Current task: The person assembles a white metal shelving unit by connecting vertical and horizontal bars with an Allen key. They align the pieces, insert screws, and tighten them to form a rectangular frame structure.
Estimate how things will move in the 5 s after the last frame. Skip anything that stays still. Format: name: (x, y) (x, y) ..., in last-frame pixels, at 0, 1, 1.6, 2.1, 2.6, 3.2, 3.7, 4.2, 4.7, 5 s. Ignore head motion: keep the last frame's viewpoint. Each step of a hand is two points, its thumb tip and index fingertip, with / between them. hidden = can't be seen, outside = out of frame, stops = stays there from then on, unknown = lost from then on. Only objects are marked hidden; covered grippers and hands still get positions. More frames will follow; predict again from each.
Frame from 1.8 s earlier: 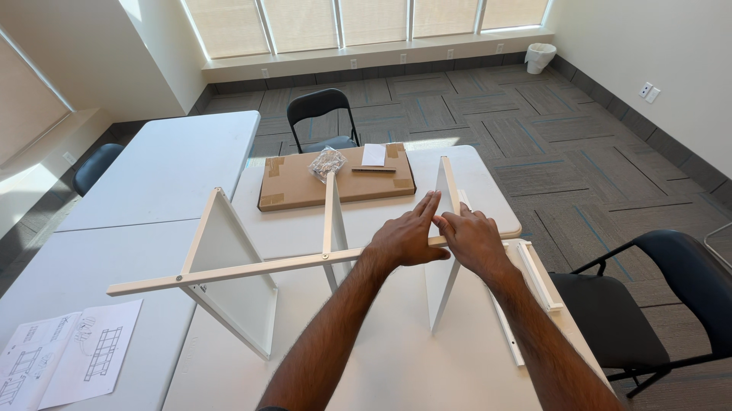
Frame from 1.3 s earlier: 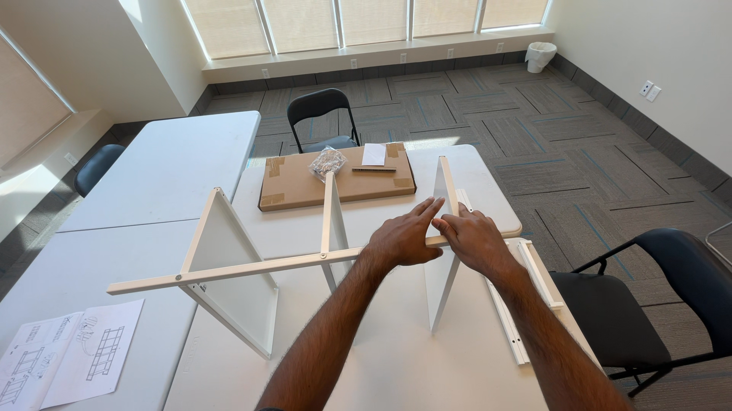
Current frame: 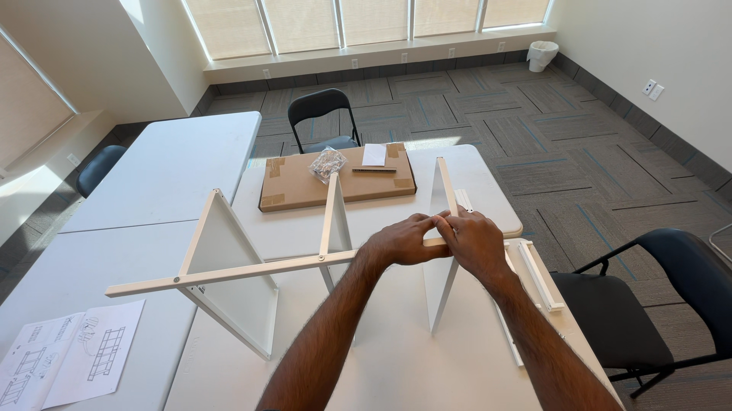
Allen key: hidden (439, 218) (378, 230) (323, 241) (325, 250) (325, 248) (327, 250) (332, 253) (342, 260) (329, 260)
left hand: (458, 247)/(446, 214) (453, 249)/(440, 222) (315, 277)/(295, 255) (316, 269)/(297, 259) (315, 267)/(297, 261) (313, 248)/(296, 268) (317, 247)/(296, 270) stops
right hand: (437, 216)/(445, 232) (442, 212)/(440, 212) (402, 209)/(394, 230) (330, 237)/(331, 229) (328, 248)/(333, 242) (330, 250)/(329, 241) (331, 247)/(325, 245) (335, 252)/(330, 247) (336, 257)/(327, 252) (328, 263)/(323, 248)

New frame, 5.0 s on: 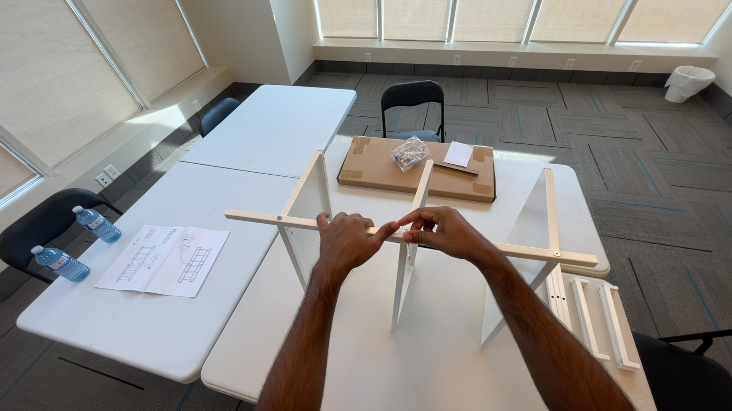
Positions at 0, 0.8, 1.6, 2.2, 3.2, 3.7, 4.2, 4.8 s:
Allen key: (403, 237) (397, 222) (411, 219) (410, 228) (409, 233) stops
left hand: (398, 221)/(373, 238) (392, 206)/(373, 220) (413, 206)/(389, 223) (388, 211)/(383, 227) (373, 212)/(370, 229) stops

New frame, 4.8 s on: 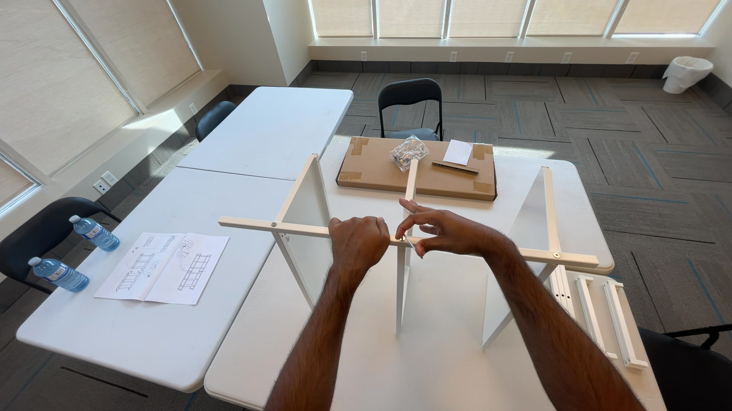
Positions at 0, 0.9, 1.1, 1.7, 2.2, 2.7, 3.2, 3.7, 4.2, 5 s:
white metal shelf frame: (404, 243) (401, 243) (401, 244) (401, 244) (401, 243) (402, 243) (402, 245) (393, 247) (384, 253) (382, 253)
long white metal bar: (554, 288) (554, 288) (554, 288) (554, 288) (554, 288) (554, 288) (554, 288) (554, 288) (554, 288) (573, 292)
left hand: (379, 219)/(375, 237) (376, 220)/(372, 239) (377, 220)/(373, 238) (377, 220)/(373, 239) (377, 221)/(373, 237) (379, 219)/(375, 237) (419, 209)/(393, 219) (407, 216)/(396, 211) (405, 217)/(386, 214) (410, 214)/(387, 216)
right hand: (406, 258)/(393, 235) (389, 259)/(397, 241) (389, 258)/(397, 241) (390, 250)/(392, 239) (396, 248)/(396, 238) (398, 250)/(398, 234) (555, 267)/(553, 251) (633, 315)/(623, 304) (560, 377)/(560, 371) (551, 384)/(560, 386)

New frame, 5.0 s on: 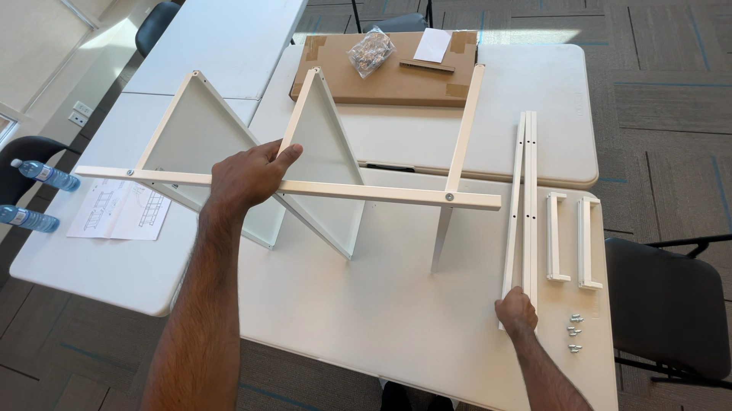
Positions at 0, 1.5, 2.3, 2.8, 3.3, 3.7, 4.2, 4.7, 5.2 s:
white metal shelf frame: (278, 188) (303, 185) (259, 186) stops
long white metal bar: (514, 217) (642, 62) (359, 85) (341, 55) (352, 64) (352, 66) (345, 67) stops
left hand: (293, 141)/(280, 142) (297, 147)/(291, 126) (220, 114)/(222, 103) (227, 69)/(239, 64) (255, 67)/(266, 63) (255, 71)/(268, 65) (290, 68)/(297, 66) (333, 85)/(334, 66) (329, 83)/(335, 63)
right hand: (501, 300)/(511, 300) (591, 110)/(586, 92) (622, 20)/(630, 11) (567, 38)/(597, 30) (547, 52)/(557, 56) (539, 57)/(547, 54) (504, 49)/(539, 48) (478, 105)/(508, 54) (465, 95)/(495, 52)

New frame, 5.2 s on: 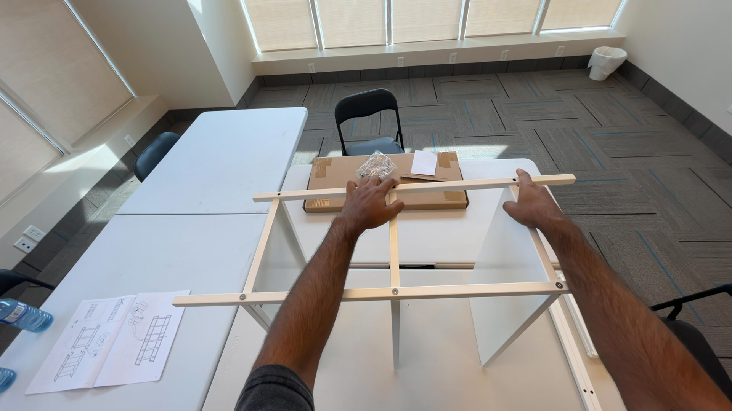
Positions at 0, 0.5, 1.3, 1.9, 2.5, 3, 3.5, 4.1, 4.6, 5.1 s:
long white metal bar: (409, 187) (410, 187) (406, 187) (393, 193) (397, 191) (396, 191) (394, 190) (404, 187) stops
small silver screw: outside outside outside outside outside outside outside (721, 280) (528, 161) (515, 177)
left hand: (401, 200)/(398, 184) (401, 200)/(396, 185) (396, 202)/(395, 182) (389, 207)/(386, 193) (384, 205)/(386, 190) (386, 205)/(386, 189) (387, 204)/(386, 188) (394, 200)/(394, 181) (398, 201)/(396, 186) (400, 200)/(395, 185)
right hand: (508, 203)/(521, 172) (507, 202)/(517, 171) (628, 242)/(630, 230) (645, 397)/(642, 389) outside outside outside (712, 296)/(721, 272) (525, 160)/(526, 154) (517, 171)/(516, 167)

